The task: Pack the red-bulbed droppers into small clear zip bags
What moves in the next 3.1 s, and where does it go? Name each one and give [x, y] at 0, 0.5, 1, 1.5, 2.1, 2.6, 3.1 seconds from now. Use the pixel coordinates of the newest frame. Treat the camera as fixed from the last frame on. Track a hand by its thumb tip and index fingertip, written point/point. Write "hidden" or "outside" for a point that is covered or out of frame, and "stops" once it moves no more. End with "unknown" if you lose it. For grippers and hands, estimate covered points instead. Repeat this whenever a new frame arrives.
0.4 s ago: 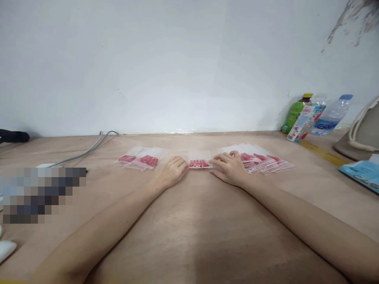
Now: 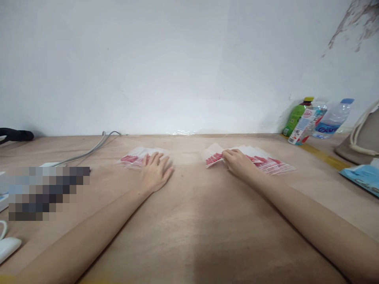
clear zip bag of red-bulbed droppers: [214, 155] [226, 160] [232, 160] stops
clear zip bag of red-bulbed droppers: [154, 157] [154, 159] [197, 160] [200, 161] stops
left hand: [172, 168]/[170, 158] [169, 169]/[164, 161] [202, 174]/[205, 164] [194, 170]/[197, 170] [189, 169]/[189, 172] [205, 168]/[206, 169] [201, 166]/[199, 169]
right hand: [227, 159]/[223, 162] [238, 169]/[241, 169] [207, 172]/[205, 168] [211, 170]/[207, 168] [212, 166]/[212, 169] stops

